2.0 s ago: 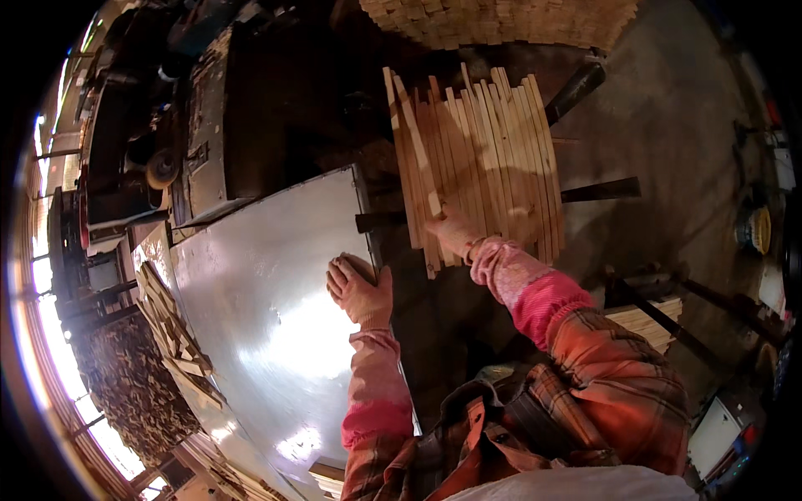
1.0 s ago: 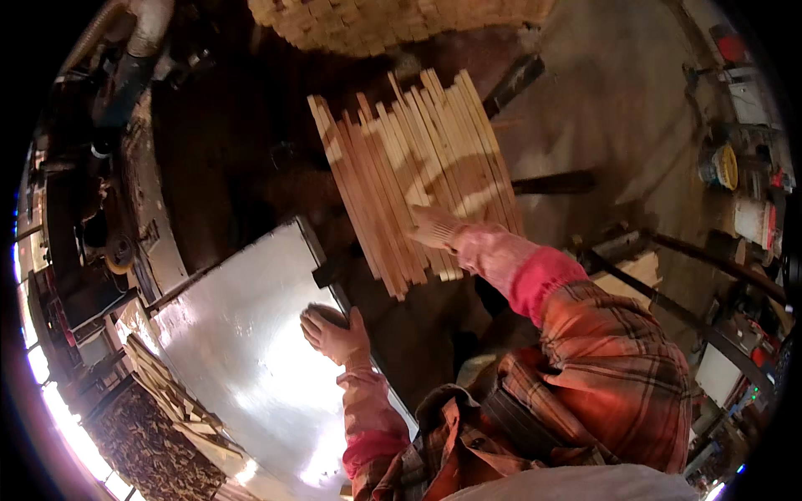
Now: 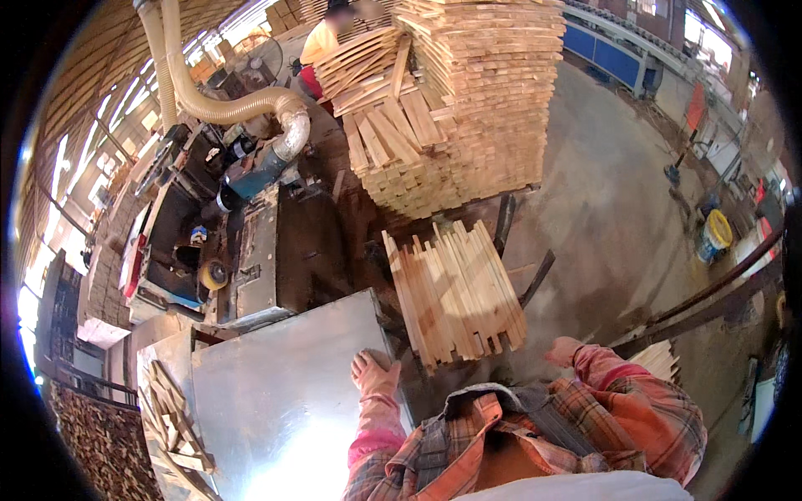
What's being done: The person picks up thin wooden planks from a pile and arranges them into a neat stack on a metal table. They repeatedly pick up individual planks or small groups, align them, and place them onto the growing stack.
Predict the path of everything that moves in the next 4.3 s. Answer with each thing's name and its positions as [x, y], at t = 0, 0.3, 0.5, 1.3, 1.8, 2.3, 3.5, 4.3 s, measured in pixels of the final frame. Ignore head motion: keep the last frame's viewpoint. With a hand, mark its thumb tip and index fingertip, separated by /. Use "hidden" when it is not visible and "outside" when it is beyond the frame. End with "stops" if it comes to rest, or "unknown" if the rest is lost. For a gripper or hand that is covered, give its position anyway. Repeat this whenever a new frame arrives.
left hand: [397, 366]/[361, 353] [392, 385]/[361, 371] [414, 395]/[386, 378] [418, 403]/[394, 384] [419, 403]/[396, 384] [418, 401]/[394, 384] outside/[319, 477] outside
right hand: [543, 358]/[556, 358] [540, 386]/[549, 385] [551, 382]/[557, 378] [541, 383]/[544, 379] [539, 385]/[543, 377] [538, 384]/[548, 375] [537, 382]/[545, 377] [541, 388]/[548, 383]

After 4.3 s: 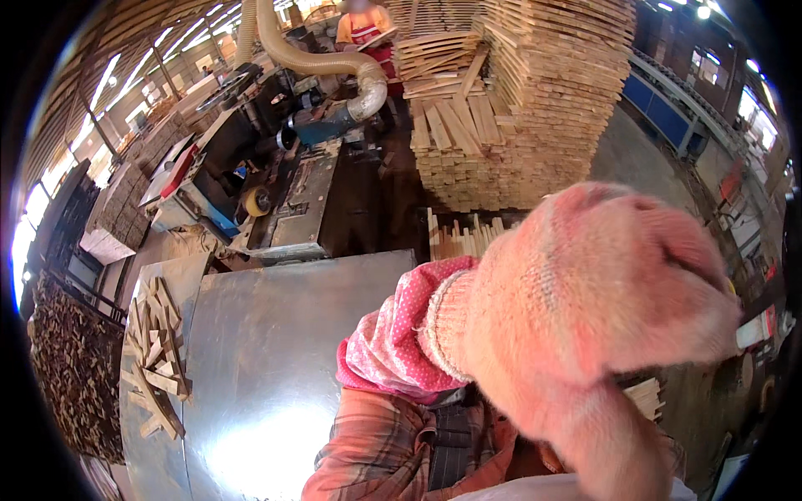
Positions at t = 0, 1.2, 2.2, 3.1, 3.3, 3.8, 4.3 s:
curved pale wooden plank: hidden [276, 202] [276, 202] [276, 202] [257, 424] [300, 493] [348, 495]
curved pale wooden plank: hidden hidden [229, 329] [229, 329] [229, 329] [229, 329] [291, 408]
left hand: [621, 435]/[689, 345] [409, 443]/[400, 453] [419, 485]/[410, 493] outside outside [319, 498]/outside outside/[339, 493]
right hand: [531, 386]/[537, 385] [537, 358]/[545, 355] [429, 391]/[425, 374] [315, 425]/[303, 418] [257, 415]/[248, 411] [319, 489]/[313, 480] [276, 397]/[260, 377]

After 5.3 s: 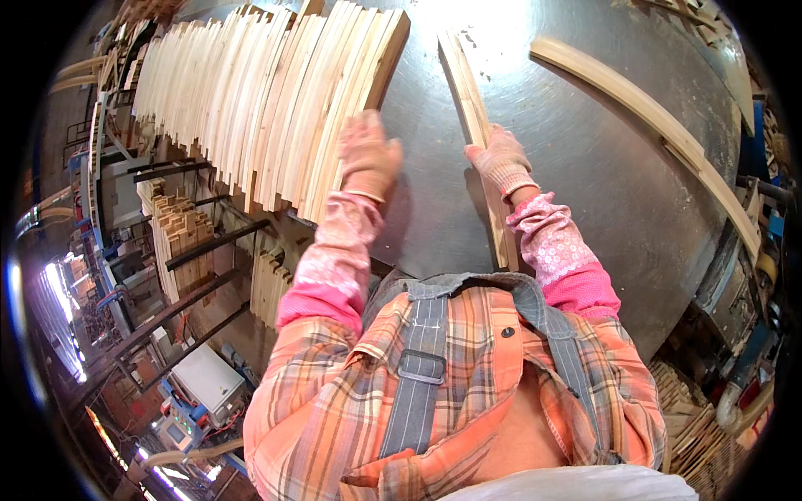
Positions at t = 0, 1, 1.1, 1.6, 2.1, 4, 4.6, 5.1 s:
curved pale wooden plank: [372, 100] [251, 175] [229, 185] [176, 210] [127, 284] hidden hidden hidden
curved pale wooden plank: [480, 144] [382, 150] [375, 152] [366, 116] [366, 116] [366, 116] [366, 116] hidden
curved pale wooden plank: [620, 88] [620, 88] [620, 88] [620, 88] [620, 88] [620, 88] [620, 88] [448, 84]
curved pale wooden plank: [721, 198] [721, 198] [721, 198] [721, 198] hidden outside [489, 135] [488, 137]
left hand: [392, 141]/[370, 112] [292, 191]/[292, 159] [269, 202]/[269, 170] [194, 228]/[193, 202] [151, 276]/[152, 272] [387, 153]/[384, 108] [429, 88]/[431, 87] [442, 84]/[446, 78]
right hand: [472, 148]/[492, 135] [383, 130]/[407, 127] [377, 124]/[400, 127] [191, 169]/[195, 158] [204, 183]/[209, 173] [466, 37]/[501, 25] [492, 231]/[502, 223] [478, 240]/[494, 231]

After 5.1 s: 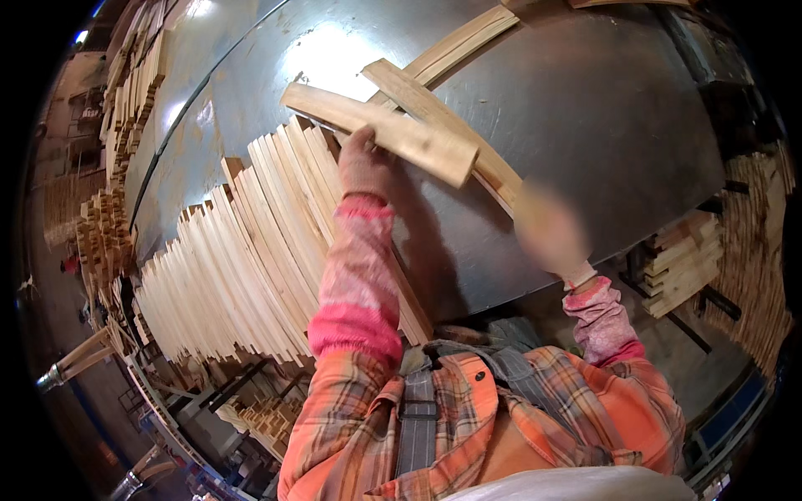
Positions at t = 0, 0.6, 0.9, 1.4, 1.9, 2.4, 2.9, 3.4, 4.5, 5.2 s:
curved pale wooden plank: [380, 132] [349, 218] [356, 216] [390, 222] [392, 205] [373, 212] hidden hidden [374, 212] [374, 212]
curved pale wooden plank: [449, 132] [351, 235] [351, 235] [351, 235] [351, 235] [351, 235] hidden hidden hidden hidden
curved pale wooden plank: [439, 58] [413, 81] [434, 98] [489, 170] [472, 199] outside outside outside hidden hidden
knotty wooden plank: hidden hidden [510, 52] [510, 52] [510, 52] [510, 52] [486, 51] [587, 19] [442, 76] [437, 66]
curved pale wooden plank: hidden hidden hidden hidden [503, 29] [503, 29] [469, 17] outside [444, 170] [397, 213]
curved pale wooden plank: hidden hidden hidden hidden hidden hidden outside outside [555, 134] [526, 117]
left hand: [375, 135]/[374, 129] [350, 247]/[348, 262] [366, 249]/[367, 240] [396, 236]/[388, 234] [397, 224]/[373, 202] [382, 235]/[361, 215] [392, 99]/[365, 66] outside [448, 190]/[465, 191] [417, 239]/[380, 214]
right hand: [526, 217]/[528, 197] [419, 57]/[416, 49] [437, 105]/[433, 87] [487, 123]/[474, 125] [469, 274]/[465, 265] [417, 24]/[443, 13] [476, 66]/[485, 67] [585, 26]/[578, 31] [539, 100]/[543, 99] [435, 136]/[455, 100]

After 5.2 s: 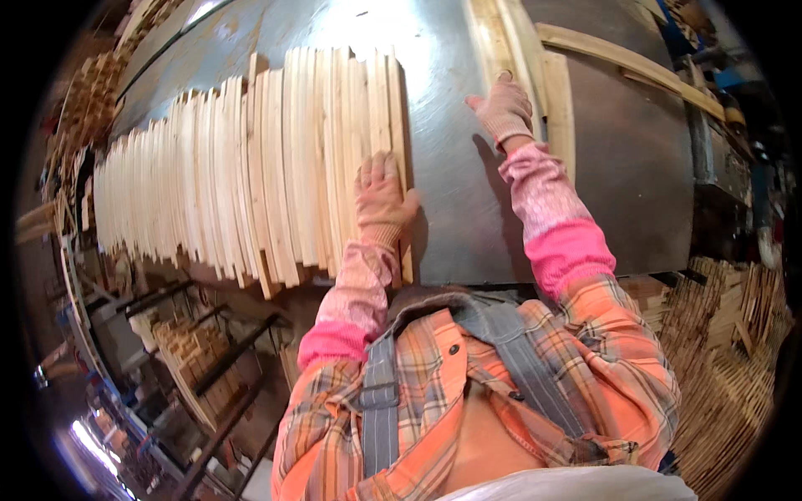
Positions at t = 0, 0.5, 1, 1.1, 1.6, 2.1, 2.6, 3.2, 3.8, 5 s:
knotty wooden plank: [493, 53] [475, 69] [416, 170] [416, 170] [416, 170] [416, 170] [416, 170] [416, 170] [416, 170] hidden
curved pale wooden plank: [526, 56] [526, 56] [518, 63] [521, 60] [500, 37] [500, 37] [500, 37] [500, 37] [500, 37] hidden
curved pale wooden plank: [559, 119] [559, 119] [559, 119] [559, 119] [556, 148] [462, 28] [501, 58] [420, 49] [440, 171] hidden
curved pale wooden plank: hidden hidden hidden hidden hidden hidden hidden outside outside [558, 27]
left hand: [409, 193]/[384, 156] [408, 191]/[382, 156] [419, 190]/[385, 152] [417, 191]/[383, 155] [429, 189]/[386, 151] [426, 194]/[386, 157] [466, 208]/[435, 166] [421, 191]/[379, 159] [441, 161]/[411, 121] [443, 143]/[412, 106]
right hand: [464, 108]/[494, 87] [472, 137]/[482, 124] [521, 129]/[539, 116] [521, 132]/[531, 127] [538, 205]/[572, 178] [466, 92]/[497, 62] [444, 73]/[471, 55] [448, 59]/[465, 38] [472, 81]/[486, 74] outside

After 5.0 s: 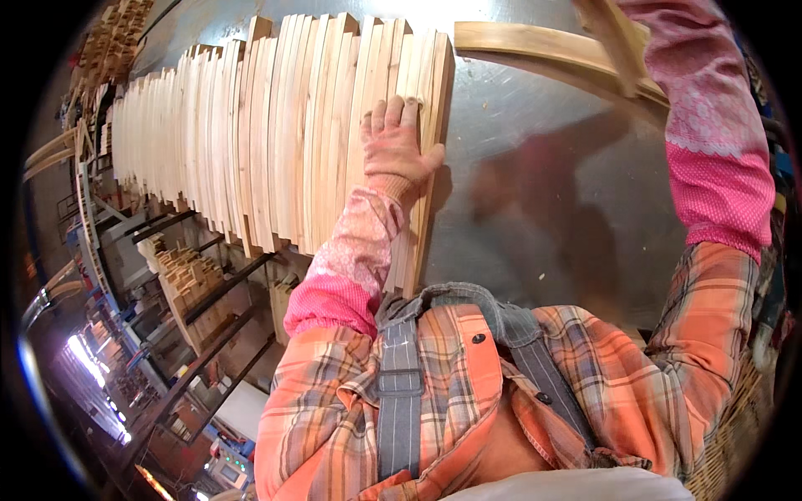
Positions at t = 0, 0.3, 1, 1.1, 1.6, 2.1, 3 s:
curved pale wooden plank: [617, 44] [566, 119] [493, 162] [486, 163] hidden hidden hidden
bundle of curved wooden planks: [351, 144] [351, 144] [363, 168] [359, 161] [411, 147] [401, 161] [172, 199]
left hand: [439, 145]/[415, 98] [441, 141]/[419, 104] [291, 223]/[265, 207] [295, 220]/[266, 199] [327, 229]/[313, 209] [311, 163]/[323, 138] [135, 244]/[129, 203]
right hand: outside [561, 15]/[556, 18] [469, 161]/[489, 163] [464, 182]/[485, 186] [547, 133]/[550, 138] [532, 150]/[508, 139] [243, 245]/[264, 186]

